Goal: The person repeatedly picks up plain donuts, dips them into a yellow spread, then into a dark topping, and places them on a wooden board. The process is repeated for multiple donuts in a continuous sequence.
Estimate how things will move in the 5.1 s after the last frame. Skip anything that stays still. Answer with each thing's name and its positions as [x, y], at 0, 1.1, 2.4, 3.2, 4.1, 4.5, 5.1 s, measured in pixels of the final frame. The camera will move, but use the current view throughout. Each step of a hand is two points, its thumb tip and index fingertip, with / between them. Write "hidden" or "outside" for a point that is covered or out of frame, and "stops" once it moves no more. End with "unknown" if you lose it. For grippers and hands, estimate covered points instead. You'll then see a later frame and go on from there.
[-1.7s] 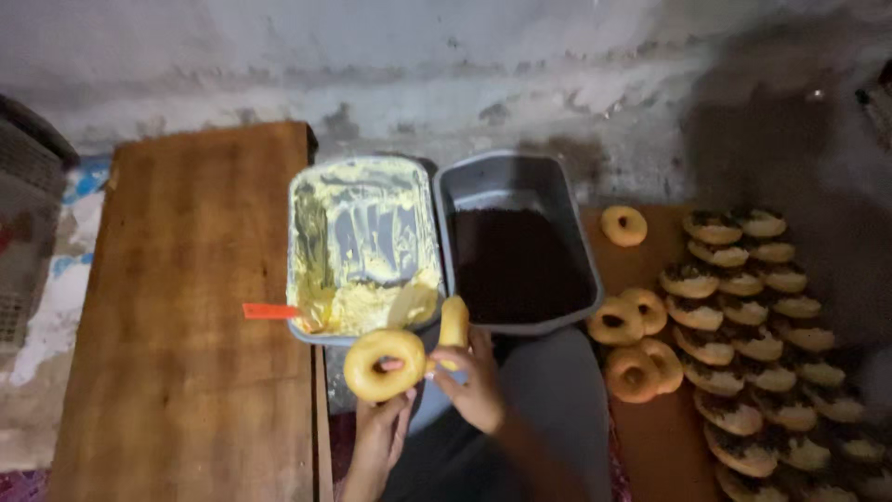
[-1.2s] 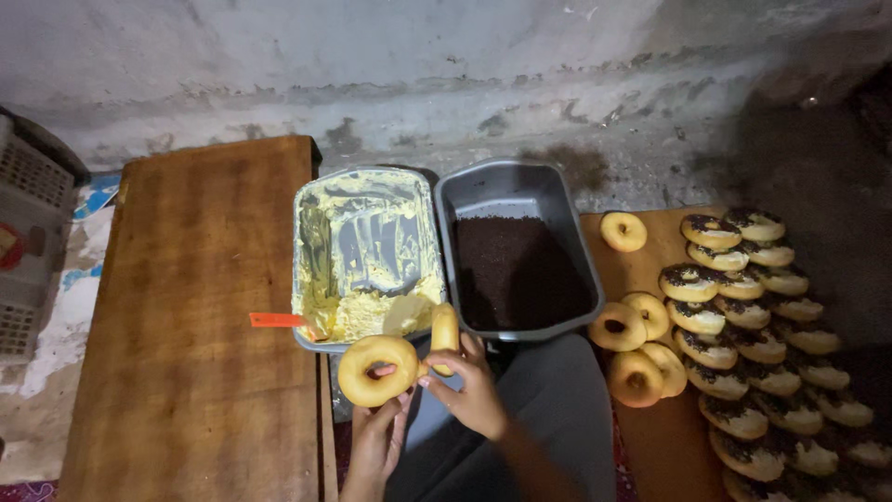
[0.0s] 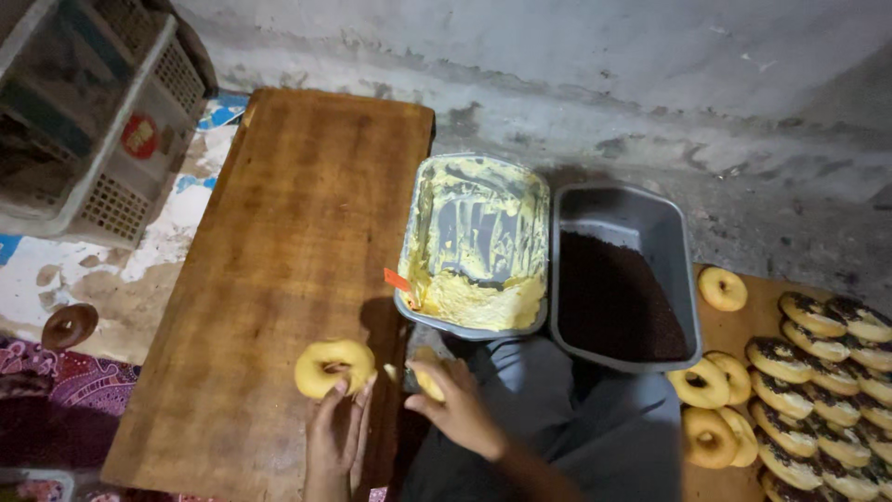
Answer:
ring donut: [334, 368] [436, 351] [439, 346] [472, 360] [462, 355] [483, 360] [480, 383]
ring donut: [429, 375] [453, 291] [464, 313] [532, 327] [595, 297] [611, 326] [611, 338]
left hand: [337, 390]/[339, 370] [399, 343]/[431, 328] [408, 345]/[434, 328] [436, 345]/[465, 334] [431, 342]/[460, 330] [448, 351]/[476, 340] [446, 364]/[475, 345]
right hand: [417, 392]/[422, 364] [451, 316]/[451, 294] [466, 347]/[462, 318] [513, 341]/[524, 312] [604, 284]/[591, 273] [645, 322]/[628, 313] [647, 330]/[630, 317]

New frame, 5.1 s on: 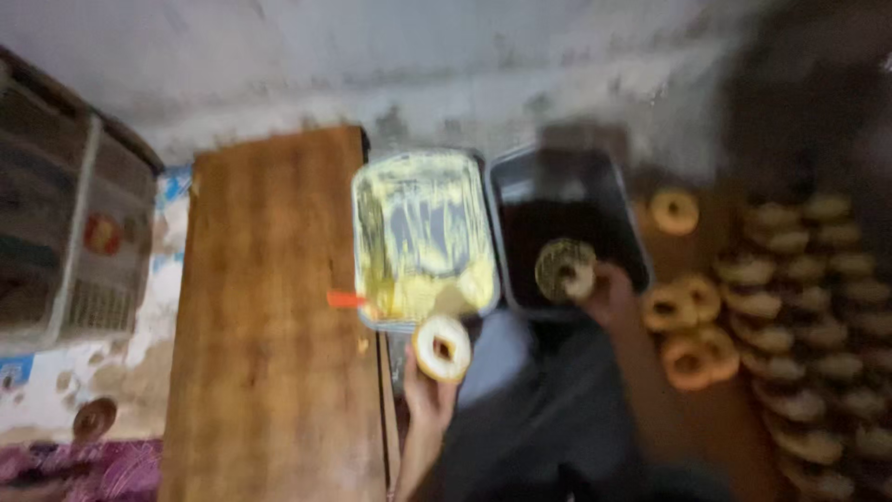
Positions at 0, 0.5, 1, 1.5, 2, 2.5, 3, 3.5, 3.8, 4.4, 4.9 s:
ring donut: [442, 349] [438, 338] [438, 332] [443, 337] [445, 333] [438, 328] [435, 334] [436, 337] [433, 340] [465, 329] [527, 347]
ring donut: [566, 271] [570, 256] [570, 249] [603, 251] [647, 245] [633, 236] [634, 242] [633, 244] [638, 246] [741, 232] [740, 234]
left hand: [405, 341]/[429, 316] [401, 335]/[427, 315] [401, 337]/[430, 316] [406, 335]/[434, 313] [413, 335]/[440, 313] [401, 332]/[427, 312] [403, 337]/[429, 316] [406, 339]/[432, 316] [404, 341]/[428, 323] [462, 314]/[481, 297] [516, 311]/[536, 313]
right hand: [596, 254]/[579, 246] [602, 246]/[585, 237] [600, 255]/[587, 247] [632, 253]/[616, 243] [676, 248]/[663, 240] [660, 246]/[646, 237] [666, 255]/[656, 245] [667, 259]/[656, 247] [672, 260]/[663, 248] [773, 224]/[782, 219] [572, 321]/[549, 316]

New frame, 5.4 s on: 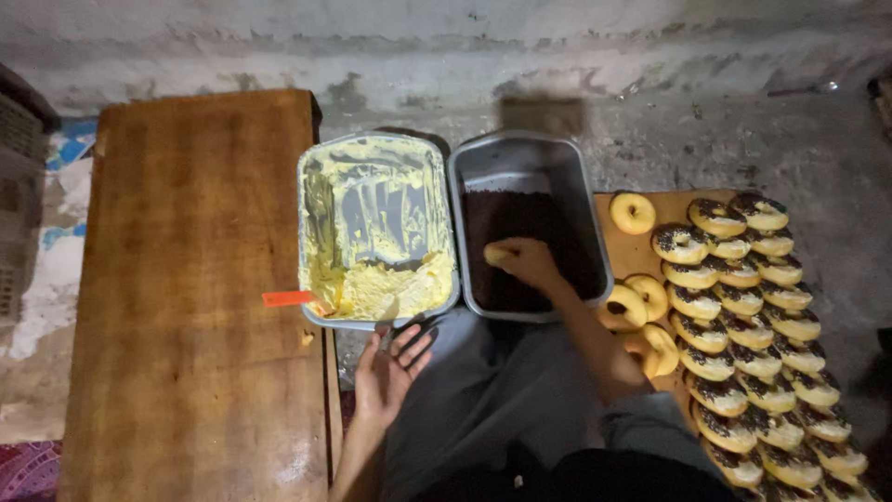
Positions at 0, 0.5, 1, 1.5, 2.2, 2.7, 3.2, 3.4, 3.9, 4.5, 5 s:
ring donut: [502, 254] [596, 278] [727, 283] [673, 211] stops
ring donut: [633, 212] [633, 212] [647, 213] [543, 328] [455, 369] [345, 362] [348, 343] [346, 343] [351, 348] [403, 328] [420, 334]
ring donut: [639, 363] [639, 363] [639, 363] [639, 363] [618, 339] [374, 296] [355, 300] [368, 262] [361, 294] [426, 327] [518, 259]
left hand: [374, 334]/[391, 326] [527, 261]/[538, 260] [649, 208]/[629, 185] [553, 349]/[553, 313] [425, 353]/[446, 343] [319, 378]/[334, 351] [312, 355]/[335, 332] [316, 351]/[334, 327] [314, 356]/[338, 331] [383, 331]/[408, 314] [391, 330]/[413, 312]
right hand: [497, 254]/[493, 246] [640, 278]/[625, 264] [770, 296]/[781, 276] [736, 246]/[736, 239] [608, 335]/[615, 321] [382, 312]/[375, 287] [358, 330]/[345, 305] [360, 292]/[351, 272] [350, 306]/[339, 285] [450, 362]/[425, 324] [513, 270]/[508, 267]

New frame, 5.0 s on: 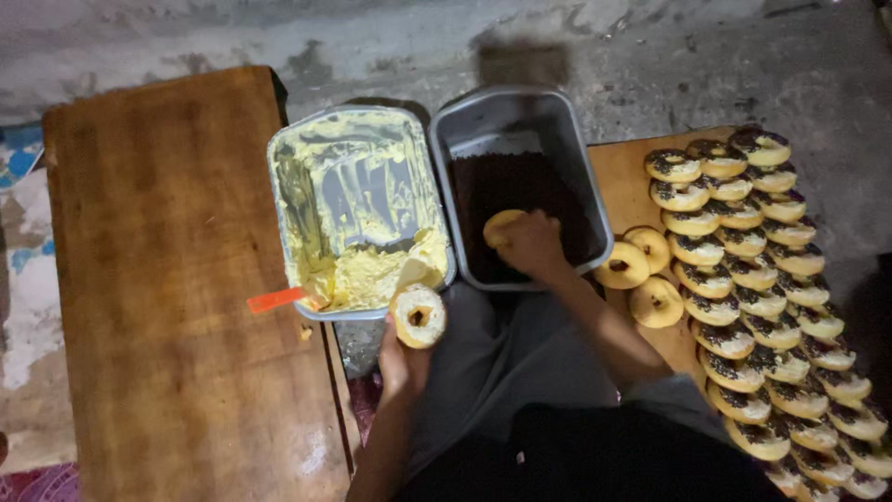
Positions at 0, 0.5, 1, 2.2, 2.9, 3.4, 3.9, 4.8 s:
ring donut: [417, 317] [473, 300] [520, 321] [550, 257] [726, 448] [721, 462] stops
ring donut: [507, 230] [675, 384] [733, 487] hidden outside outside outside hidden
ring donut: [620, 265] [620, 265] [620, 265] [620, 265] [620, 265] [620, 265] [629, 252] [351, 359]
ring donut: [655, 301] [655, 301] [655, 301] [655, 301] [655, 301] [655, 301] [612, 271] [373, 254]
left hand: [387, 316]/[408, 295] [450, 292]/[476, 277] [501, 311]/[528, 298] [369, 340]/[383, 331] [417, 330]/[433, 326] [398, 340]/[412, 333] [397, 340]/[411, 330] [310, 369]/[338, 343]
right hand: [504, 242]/[499, 239] [695, 407]/[695, 387] outside/[764, 501] [575, 250]/[555, 232] [747, 459]/[755, 455] [705, 364]/[711, 357] [629, 260]/[659, 267] [363, 275]/[356, 265]

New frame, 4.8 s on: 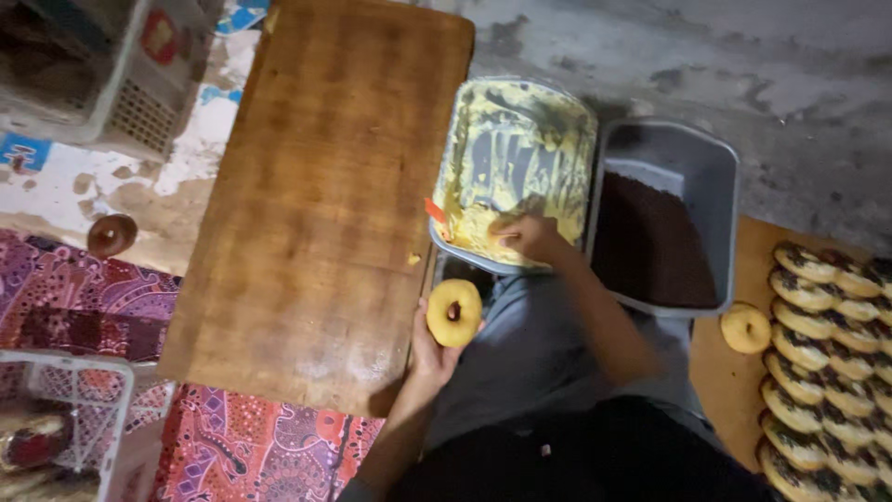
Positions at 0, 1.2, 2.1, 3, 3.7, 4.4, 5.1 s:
ring donut: [453, 312] [439, 285] [506, 313] [546, 318] [525, 304] [641, 362] [664, 276]
ring donut: [507, 231] [449, 266] [528, 301] [563, 325] [637, 267] outside outside
left hand: [419, 302]/[451, 292] [415, 275]/[447, 262] [480, 298]/[507, 286] [532, 324]/[540, 305] [487, 301]/[510, 290] [603, 339]/[629, 335] [523, 312]/[533, 309]
right hand: [500, 244]/[497, 233] [468, 265]/[461, 251] [526, 321]/[533, 283] [559, 338]/[564, 316] [633, 268]/[624, 268] outside [644, 264]/[638, 261]

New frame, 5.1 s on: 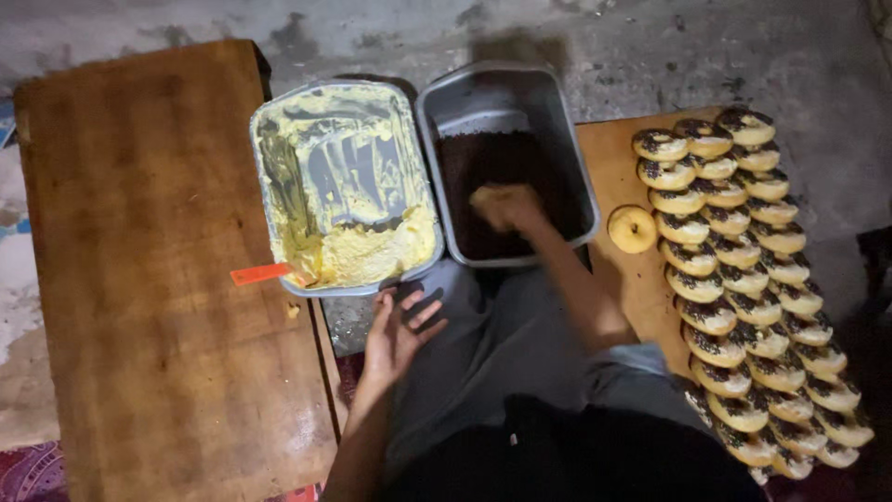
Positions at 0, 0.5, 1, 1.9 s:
ring donut: [493, 205] [574, 258] [692, 354] [718, 365]
left hand: [384, 299]/[396, 290] [382, 293]/[396, 285] [389, 291]/[404, 280] [573, 289]/[586, 291]
right hand: [481, 199]/[480, 197] [587, 261]/[577, 244] [709, 356]/[714, 349] outside

